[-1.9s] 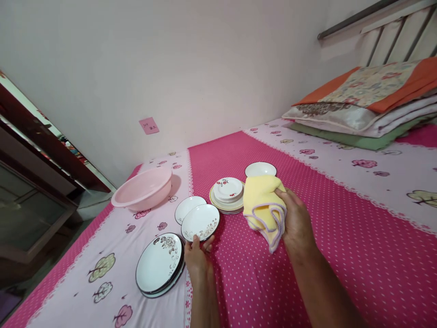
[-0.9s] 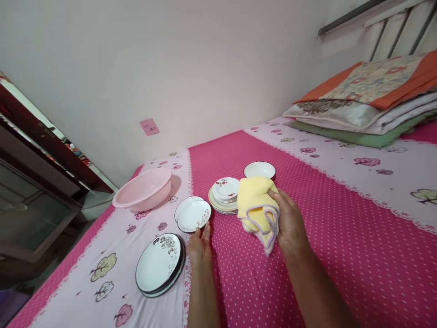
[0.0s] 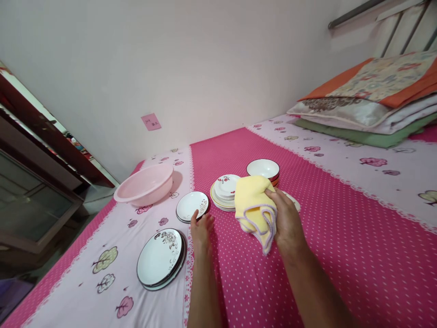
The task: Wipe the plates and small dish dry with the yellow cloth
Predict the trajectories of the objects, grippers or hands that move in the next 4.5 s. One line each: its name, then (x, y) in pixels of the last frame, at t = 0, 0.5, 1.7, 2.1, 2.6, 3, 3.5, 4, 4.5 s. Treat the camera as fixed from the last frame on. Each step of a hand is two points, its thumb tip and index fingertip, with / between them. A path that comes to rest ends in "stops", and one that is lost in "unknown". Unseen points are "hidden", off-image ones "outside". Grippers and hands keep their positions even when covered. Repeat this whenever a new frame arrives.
yellow cloth with lilac trim: (255, 209) (253, 210) (249, 211) (250, 212) (250, 211) (255, 209) (262, 206) (269, 203) (260, 207)
white dark-rimmed floral plate: (160, 257) (160, 257) (160, 257) (160, 257) (160, 257) (160, 257) (158, 259) (133, 268) (190, 226)
left hand: (205, 216)/(198, 211) (202, 215)/(198, 212) (212, 215)/(214, 221) (228, 218)/(227, 235) (149, 244)/(148, 247) (143, 260)/(129, 269) (147, 267)/(136, 286) (124, 281)/(120, 282) (179, 236)/(177, 229)
right hand: (264, 189)/(261, 188) (261, 190)/(258, 190) (256, 192)/(253, 191) (255, 191)/(251, 190) (256, 191)/(253, 190) (262, 188)/(259, 189) (271, 184)/(266, 185) (279, 182)/(274, 183) (268, 186)/(265, 186)

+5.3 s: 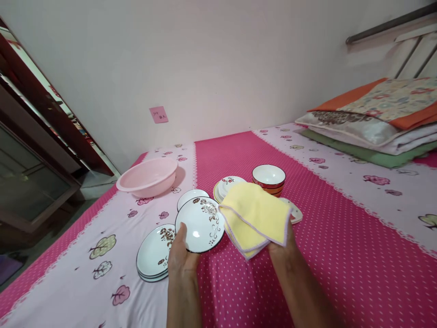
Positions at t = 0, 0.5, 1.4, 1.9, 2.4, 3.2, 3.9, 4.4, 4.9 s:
yellow cloth with lilac trim: (253, 217) (241, 235) (232, 237) (239, 242) (242, 239) (221, 220) (234, 222) (215, 225) (229, 210)
white dark-rimmed floral plate: (200, 224) (176, 227) (176, 228) (185, 226) (194, 226) (211, 225) (214, 224) (206, 219) (224, 229)
left hand: (185, 221)/(189, 218) (163, 229)/(167, 223) (166, 228)/(171, 221) (172, 224)/(177, 217) (177, 218)/(188, 211) (197, 216)/(212, 209) (197, 216)/(213, 209) (187, 219)/(203, 211) (206, 214)/(218, 209)
right hand: (276, 196)/(254, 198) (245, 213)/(243, 218) (236, 250)/(232, 250) (243, 233)/(245, 227) (244, 225)/(244, 220) (217, 247)/(198, 225) (222, 233)/(222, 212) (216, 253)/(204, 244) (225, 233)/(214, 219)

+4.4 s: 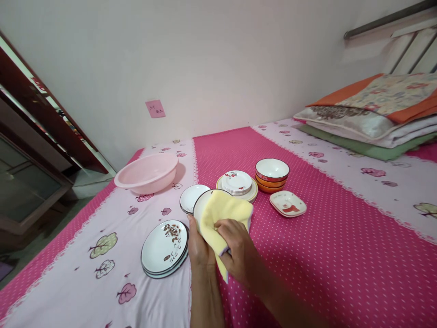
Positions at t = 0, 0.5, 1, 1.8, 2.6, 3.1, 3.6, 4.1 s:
yellow cloth with lilac trim: (223, 219) (237, 204) (249, 212) (245, 203) (234, 229) (245, 210) (248, 228) (284, 199)
white dark-rimmed floral plate: (214, 213) (233, 223) (226, 217) (244, 227) (218, 215) (220, 217) (223, 218) (226, 220)
left hand: (192, 214)/(209, 206) (212, 209)/(224, 203) (202, 210)/(215, 200) (220, 209)/(233, 202) (198, 212)/(214, 204) (220, 209)/(232, 205) (202, 211)/(211, 203) (206, 210)/(213, 204)
right hand: (225, 247)/(212, 238) (234, 226)/(222, 213) (243, 222)/(236, 216) (239, 218)/(227, 211) (233, 244)/(225, 246) (238, 220)/(228, 207) (248, 236)/(239, 237) (294, 199)/(285, 187)

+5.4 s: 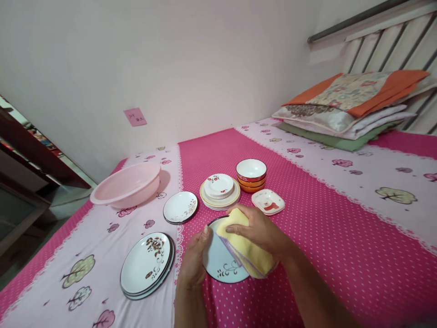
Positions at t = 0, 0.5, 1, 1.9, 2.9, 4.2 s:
yellow cloth with lilac trim: (246, 244) (230, 237) (230, 238) (225, 240) (223, 220) (220, 228)
white dark-rimmed floral plate: (227, 250) (207, 227) (207, 223) (202, 229) (200, 223) (200, 223)
left hand: (212, 227)/(220, 229) (183, 221)/(193, 211) (185, 220)/(189, 211) (180, 223)/(183, 220) (194, 217)/(197, 210) (185, 223)/(186, 213)
right hand: (226, 228)/(228, 219) (219, 217)/(220, 210) (222, 219)/(218, 215) (216, 223)/(212, 218) (220, 228)/(206, 215) (226, 226)/(214, 221)

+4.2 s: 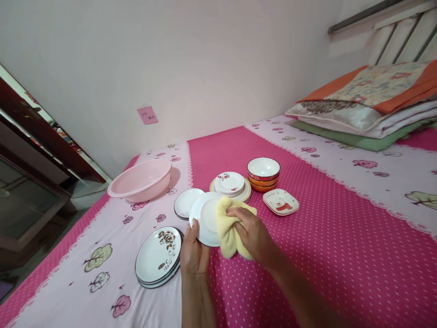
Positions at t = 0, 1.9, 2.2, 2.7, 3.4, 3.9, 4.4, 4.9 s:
yellow cloth with lilac trim: (231, 225) (230, 216) (243, 218) (222, 222) (222, 223) (222, 224) (209, 232) (217, 228)
white dark-rimmed floral plate: (211, 220) (232, 236) (229, 221) (203, 216) (209, 216) (213, 217) (202, 222) (210, 223)
left hand: (196, 218)/(197, 209) (218, 215)/(224, 209) (209, 215)/(218, 208) (183, 222)/(194, 208) (208, 220)/(216, 207) (203, 218)/(215, 208) (191, 223)/(206, 213) (202, 217)/(209, 209)
right hand: (237, 223)/(225, 218) (234, 216)/(219, 205) (247, 203)/(240, 193) (228, 221)/(214, 216) (223, 225)/(210, 222) (223, 223)/(214, 211) (215, 262)/(198, 227) (221, 233)/(208, 215)

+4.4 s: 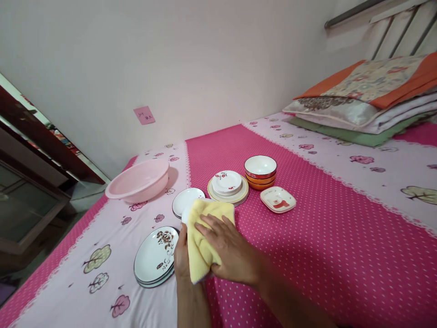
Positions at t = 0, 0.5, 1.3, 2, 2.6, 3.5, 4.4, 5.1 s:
yellow cloth with lilac trim: (206, 231) (213, 227) (241, 220) (220, 225) (226, 216) (220, 232) (248, 245) (252, 252)
white dark-rimmed floral plate: (199, 221) (206, 222) (213, 220) (209, 225) (227, 232) (223, 218) (204, 219) (219, 216)
left hand: (188, 223)/(203, 212) (198, 216)/(206, 208) (191, 217)/(197, 206) (193, 218)/(199, 214) (207, 216)/(213, 212) (207, 214)/(208, 209) (184, 223)/(186, 215) (204, 221)/(206, 216)
right hand: (212, 261)/(195, 227) (218, 232)/(205, 214) (231, 211)/(228, 207) (219, 263)/(214, 220) (219, 229)/(211, 218) (223, 228)/(215, 216) (247, 241)/(234, 239) (235, 213)/(235, 219)

